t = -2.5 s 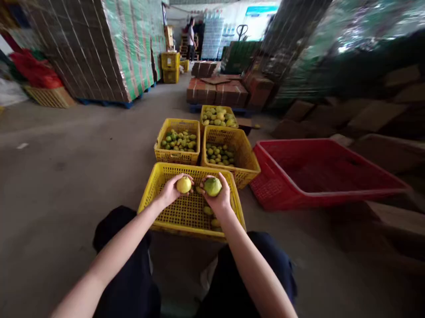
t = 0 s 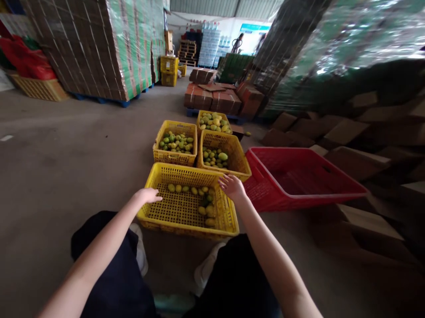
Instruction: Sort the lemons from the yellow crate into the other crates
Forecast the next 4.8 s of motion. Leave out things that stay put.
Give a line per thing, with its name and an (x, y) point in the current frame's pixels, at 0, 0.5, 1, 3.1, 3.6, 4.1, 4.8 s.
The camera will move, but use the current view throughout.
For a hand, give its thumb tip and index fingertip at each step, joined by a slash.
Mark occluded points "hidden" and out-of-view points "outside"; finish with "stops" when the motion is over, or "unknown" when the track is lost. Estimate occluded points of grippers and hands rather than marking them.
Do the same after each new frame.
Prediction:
large yellow-green lemon: (171, 187) (171, 187) (173, 186) (250, 184) (227, 170) (221, 176) (212, 174)
yellow lemon: (210, 222) (210, 222) (210, 222) hidden (196, 174) (192, 169) (195, 173)
left hand: (162, 198)/(158, 195) (164, 212)/(165, 214) (172, 194)/(175, 188) unknown
right hand: (226, 173)/(228, 175) (227, 180)/(228, 177) (245, 182)/(243, 180) (249, 180)/(248, 180) (232, 168)/(224, 163) (224, 169)/(214, 177) (202, 180)/(212, 170)

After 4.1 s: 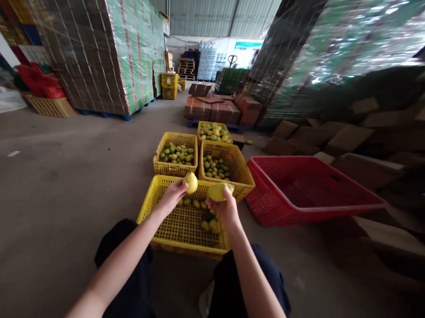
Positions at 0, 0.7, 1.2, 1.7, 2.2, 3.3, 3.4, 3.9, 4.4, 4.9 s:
large yellow-green lemon: (219, 192) (210, 190) (203, 189) (197, 194) (198, 189) (202, 185) (201, 186) (198, 189) (195, 189) (194, 188)
yellow lemon: (191, 183) (193, 187) (188, 190) (185, 189) (185, 186) (188, 185) (188, 188) (185, 183) (182, 186) (180, 187)
left hand: (188, 183)/(191, 181) (196, 197)/(193, 181) (191, 200)/(187, 183) (184, 181)/(186, 189) (183, 180)/(186, 181) (183, 180)/(187, 181) (187, 183)/(190, 184) (182, 181)/(183, 182) (184, 181)/(185, 183) (178, 179)/(181, 180)
right hand: (222, 185)/(212, 192) (200, 196)/(210, 185) (195, 198)/(203, 181) (201, 181)/(195, 193) (201, 183)/(198, 184) (208, 184)/(206, 179) (206, 184)/(203, 181) (202, 186)/(198, 185) (193, 189)/(191, 189) (195, 188)/(196, 187)

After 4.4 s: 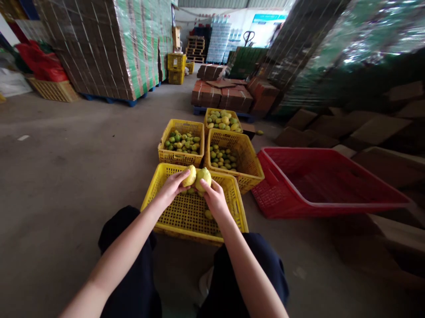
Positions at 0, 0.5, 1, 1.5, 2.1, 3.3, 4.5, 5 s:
yellow lemon: (189, 176) (187, 177) (183, 174) (186, 176) (190, 173) (188, 182) stops
left hand: (191, 170)/(192, 172) (185, 168)/(188, 169) (184, 166)/(187, 168) (189, 170)/(186, 172) (187, 169)/(187, 170) (195, 177)/(191, 180) (183, 172)/(192, 176) (184, 175)/(190, 178)
right hand: (201, 179)/(199, 179) (204, 178)/(205, 178) (204, 177)/(202, 175) (202, 179)/(200, 176) (211, 176)/(206, 175) (210, 175)/(205, 179) (207, 175)/(201, 181) (203, 174)/(199, 183)

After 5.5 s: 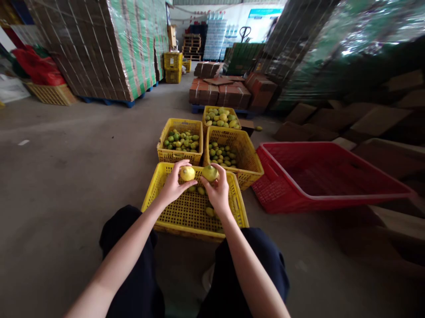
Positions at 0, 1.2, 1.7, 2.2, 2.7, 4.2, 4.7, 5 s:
left hand: (197, 181)/(190, 164) (183, 167)/(184, 169) (186, 169)/(187, 171) (184, 168)/(186, 168) (187, 169)/(189, 172) (184, 169)/(187, 168) (180, 166)/(186, 167) (180, 165)/(185, 161)

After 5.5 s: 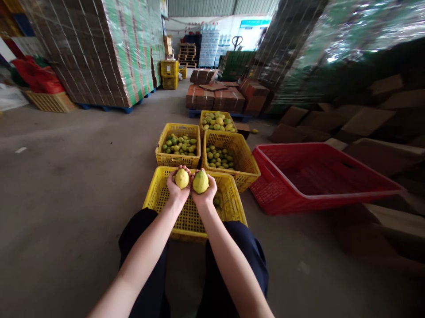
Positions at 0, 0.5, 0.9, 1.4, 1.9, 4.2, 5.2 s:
large yellow-green lemon: (201, 182) (207, 183) (207, 186) (209, 187) (209, 184) (229, 152) hidden
yellow-green lemon: hidden hidden hidden hidden hidden (184, 191) (185, 200)
left hand: (178, 170)/(180, 167) (180, 169)/(180, 164) (181, 170)/(183, 169) (181, 172)/(182, 171) (183, 177)/(185, 174) (174, 228)/(170, 230) (188, 210)/(183, 203)
right hand: (205, 174)/(203, 170) (211, 173)/(206, 168) (211, 175)/(205, 172) (215, 174)/(208, 174) (212, 177)/(211, 174) (247, 177)/(246, 170) (252, 182)/(252, 176)

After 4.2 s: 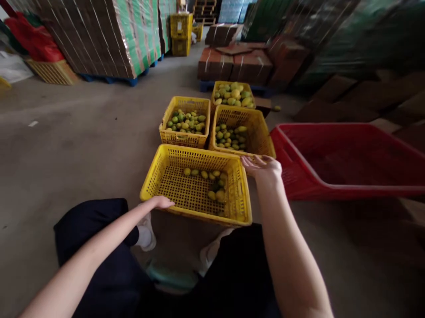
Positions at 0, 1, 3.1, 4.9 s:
yellow-green lemon: (187, 171) (189, 180) (271, 161) hidden
left hand: (175, 205)/(172, 206) (191, 190)/(187, 182) (223, 166)/(226, 171) unknown
right hand: (260, 159)/(259, 151) (265, 165)/(266, 158) (274, 153)/(270, 154) unknown

